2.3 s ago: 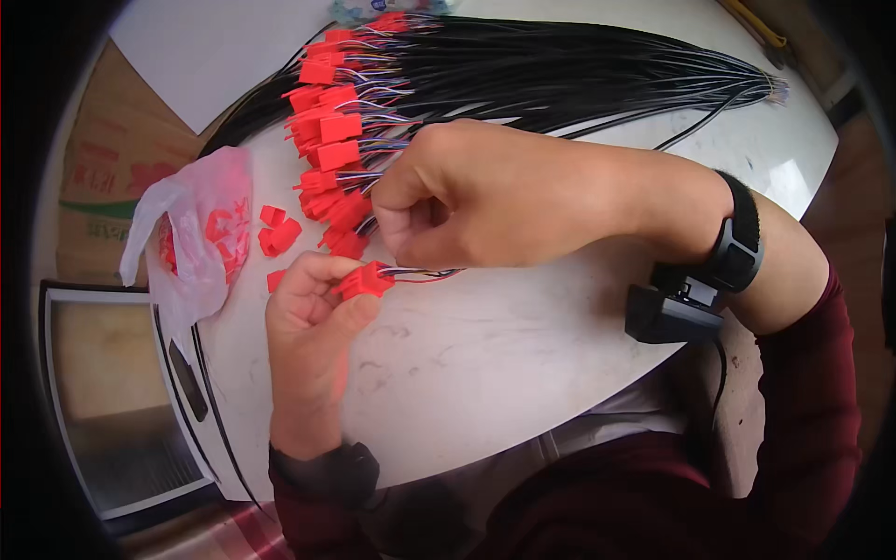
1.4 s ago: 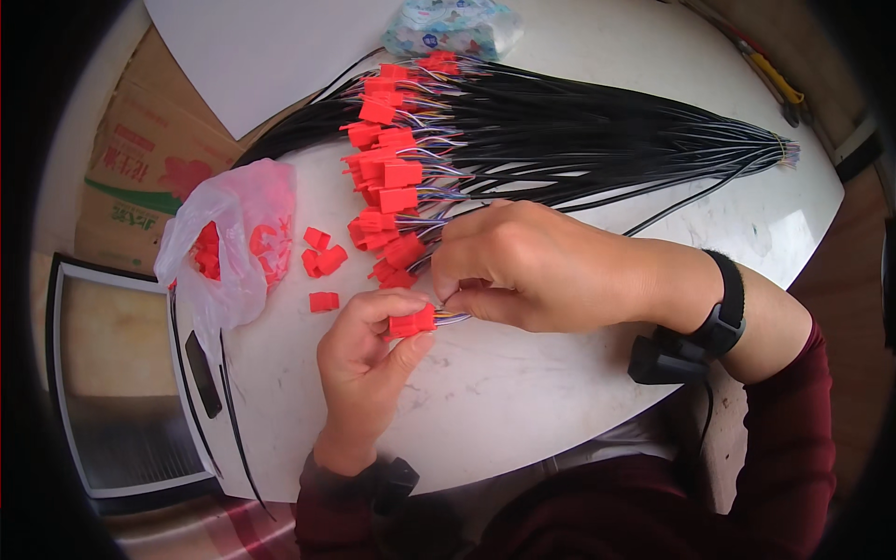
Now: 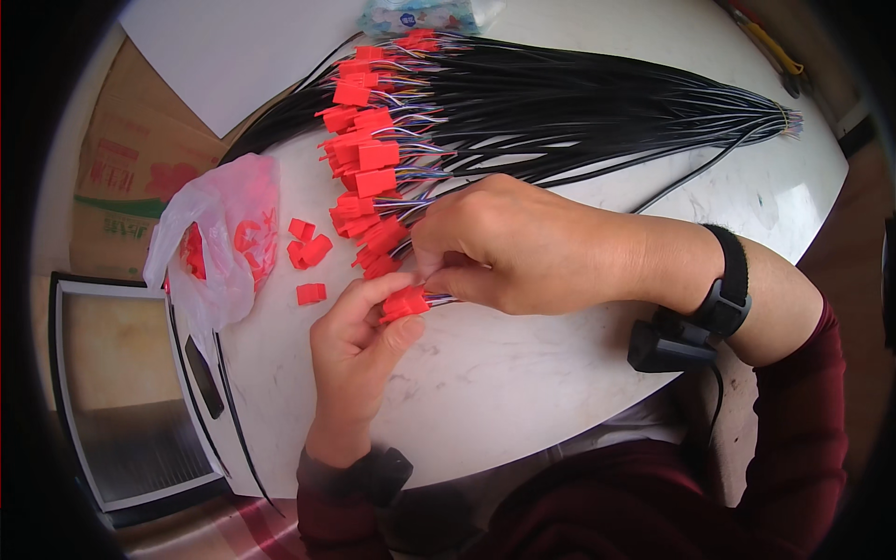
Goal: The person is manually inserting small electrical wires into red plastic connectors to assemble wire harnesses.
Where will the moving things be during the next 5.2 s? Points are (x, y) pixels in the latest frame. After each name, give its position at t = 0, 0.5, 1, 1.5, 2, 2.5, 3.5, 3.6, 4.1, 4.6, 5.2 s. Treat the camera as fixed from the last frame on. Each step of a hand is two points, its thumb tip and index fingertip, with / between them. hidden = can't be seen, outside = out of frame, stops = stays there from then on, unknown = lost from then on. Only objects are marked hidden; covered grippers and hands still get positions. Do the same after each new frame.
single black cable with red connector: (405, 304) (397, 296) (395, 296) (395, 299) (397, 300) (397, 300) (377, 54) (369, 68) hidden hidden hidden
black cable bundle with red connectors: (553, 112) (553, 112) (553, 112) (553, 112) (553, 112) (553, 112) (553, 112) (553, 112) (553, 112) (553, 112) (619, 99)
left hand: (420, 318)/(406, 277) (406, 307)/(403, 268) (403, 310)/(401, 269) (406, 316)/(397, 270) (410, 315)/(401, 272) (408, 314)/(401, 272) (366, 280)/(376, 255) (378, 277)/(389, 254) (388, 279)/(409, 279) (523, 399)/(507, 328) (630, 164)/(595, 58)
right hand: (445, 281)/(445, 269) (451, 278)/(453, 269) (447, 274)/(445, 264) (444, 281)/(442, 271) (444, 284)/(448, 273) (445, 285)/(443, 275) (469, 69)/(471, 67) (459, 72)/(454, 68) (448, 142)/(441, 58) (793, 133)/(768, 80) (785, 146)/(770, 118)

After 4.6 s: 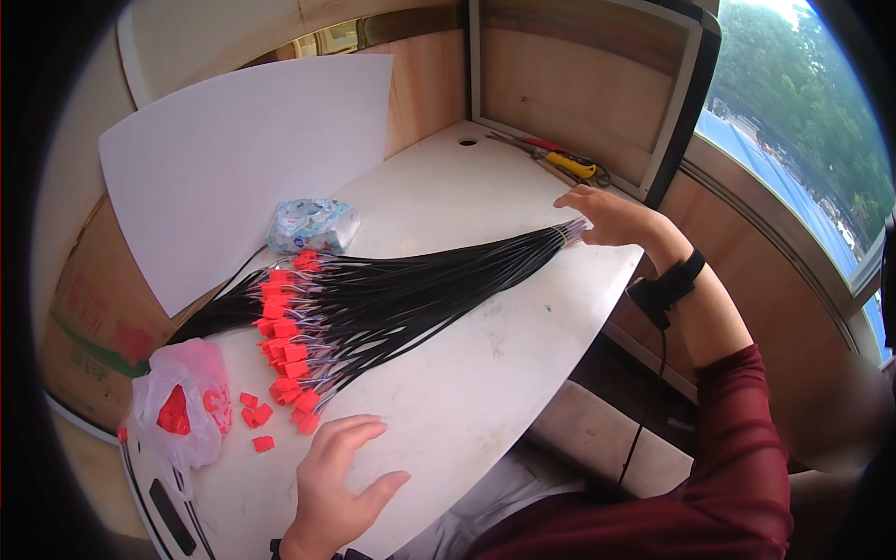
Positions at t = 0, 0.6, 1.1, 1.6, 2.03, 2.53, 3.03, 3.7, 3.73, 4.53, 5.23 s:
black cable bundle with red connectors: (417, 291) (441, 276) (438, 277) (436, 279) (439, 279) (456, 277) (445, 275) (442, 279) (442, 280) (435, 281) (412, 293)
left hand: (403, 472)/(378, 432) (457, 321)/(421, 254) (440, 308)/(431, 275) (441, 305)/(429, 277) (437, 299)/(430, 275) (484, 317)/(460, 260) (492, 287)/(486, 265) (489, 289)/(477, 267) (489, 289)/(478, 266) (494, 287)/(482, 268) (504, 275)/(490, 257)
right hand: (583, 236)/(556, 206) (581, 248)/(566, 233) (577, 234)/(561, 224) (552, 227)/(530, 227) (497, 270)/(461, 255) (563, 249)/(565, 241) (561, 245)/(556, 238) (567, 260)/(556, 234) (562, 260)/(553, 235) (548, 248)/(541, 240) (521, 262)/(511, 251)

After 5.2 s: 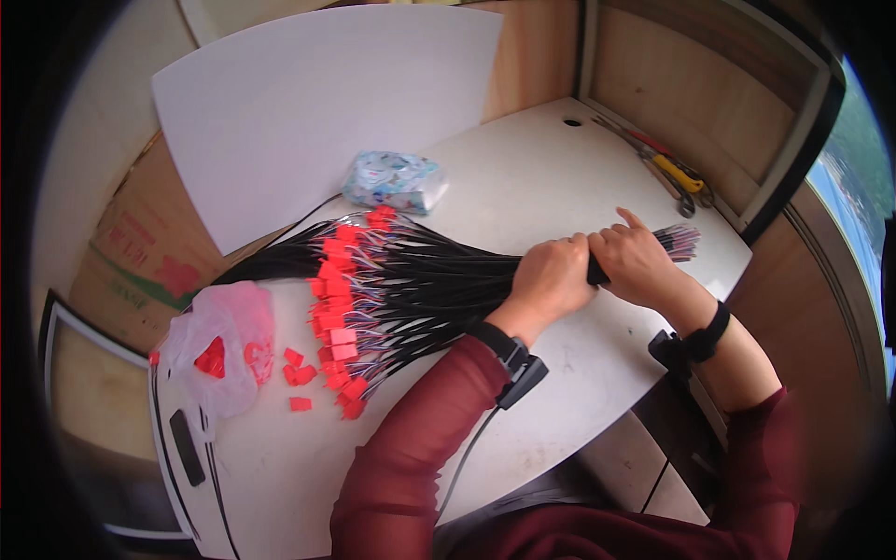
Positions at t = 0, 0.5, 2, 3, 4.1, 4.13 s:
black cable bundle with red connectors: (490, 283) (462, 283) (510, 192) (477, 199) (489, 160) (486, 160)
left hand: (588, 280)/(578, 258) (546, 301)/(535, 270) (517, 201)/(508, 172) (477, 341)/(473, 318) (465, 303)/(466, 291) (465, 304)/(466, 291)
right hand: (607, 269)/(600, 255) (648, 279)/(638, 252) (609, 165)/(611, 133) (501, 217)/(514, 171) (420, 173)/(426, 150) (421, 172)/(424, 156)

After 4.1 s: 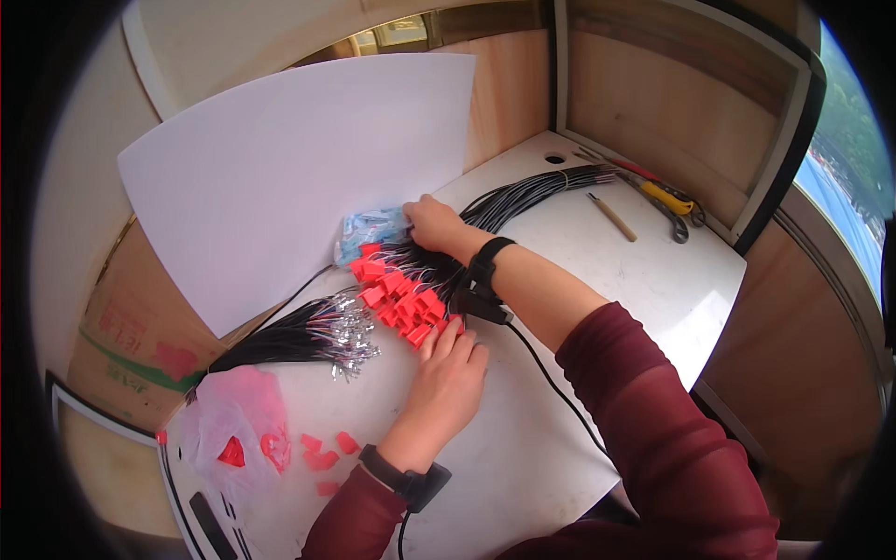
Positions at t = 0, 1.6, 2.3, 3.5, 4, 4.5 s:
black cable bundle with red connectors: (479, 217) (467, 218) (458, 224) stops
blue wet wipes pack: (375, 232) (464, 176) stops
small wooden-handled pick tool: (612, 217) (612, 217) (612, 217) (620, 168) hidden hidden
left hand: (477, 367)/(476, 354) (457, 351)/(459, 326) (389, 498)/(382, 478) (316, 486)/(313, 470) (299, 464)/(291, 446) (336, 518)/(328, 501)
right hand: (410, 230)/(411, 213) (512, 227)/(522, 201) (315, 364)/(298, 307) (635, 171)/(637, 168) (546, 161)/(544, 147) (295, 360)/(288, 318)

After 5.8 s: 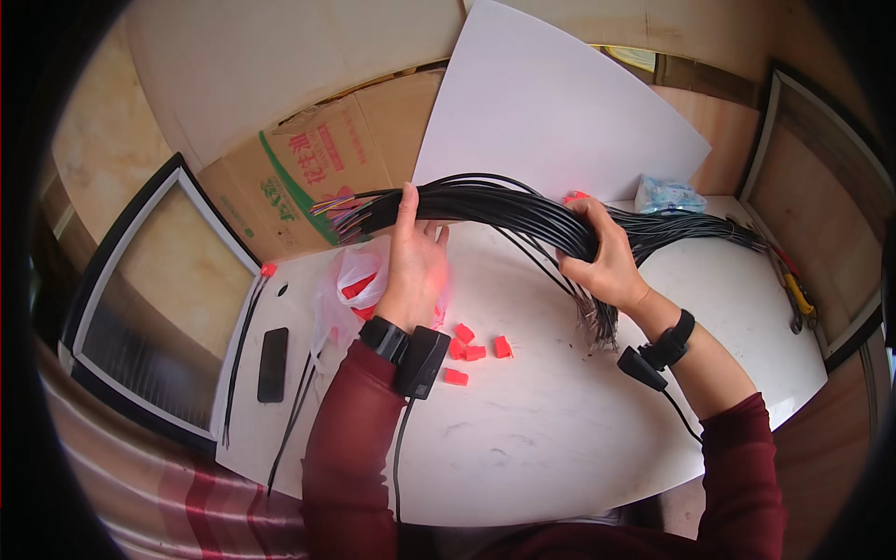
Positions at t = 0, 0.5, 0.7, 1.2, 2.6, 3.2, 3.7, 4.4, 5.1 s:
black cable bundle with bare metal terminals: (497, 206) (479, 192) (477, 198) (462, 274) (458, 310) (459, 311) (455, 312) (452, 308) (439, 307)
left hand: (401, 185)/(427, 188) (385, 133)/(400, 141) (385, 138)/(399, 148) (349, 209)/(356, 215) (357, 269)/(367, 273) (364, 270)/(373, 276) (365, 276)/(374, 281) (369, 272)/(378, 278) (357, 268)/(364, 272)
right hand: (563, 254)/(566, 215) (516, 244)/(544, 163) (488, 254)/(516, 163) (585, 256)/(583, 231) (538, 202)/(537, 200) (548, 208)/(547, 207) (540, 208)/(541, 204) (534, 208)/(537, 204) (530, 208)/(532, 208)

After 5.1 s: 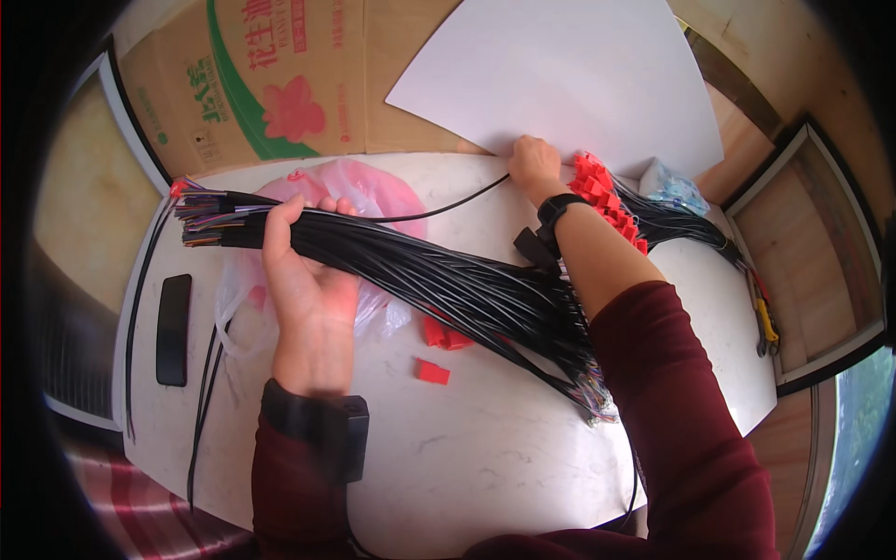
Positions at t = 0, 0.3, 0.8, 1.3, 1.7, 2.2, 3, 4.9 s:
black cable bundle with bare metal terminals: (413, 269) (414, 276) (410, 291) (417, 291) (416, 296) (423, 279) (338, 165) (677, 367)
large white sheet: (560, 78) (560, 78) (560, 78) (560, 78) (560, 78) (563, 68) (618, 87) (710, 137)
left hand: (298, 195)/(307, 202) (289, 198)/(297, 206) (280, 218)/(291, 224) (291, 216)/(297, 224) (280, 222)/(289, 230) (281, 179)/(291, 190) unknown
right hand: (520, 156)/(520, 156) (515, 156)/(519, 158) (520, 162)/(518, 159) (527, 160)/(526, 162) (614, 11)/outside (670, 10)/(686, 20) (723, 66)/(739, 61) (721, 350)/(689, 319)

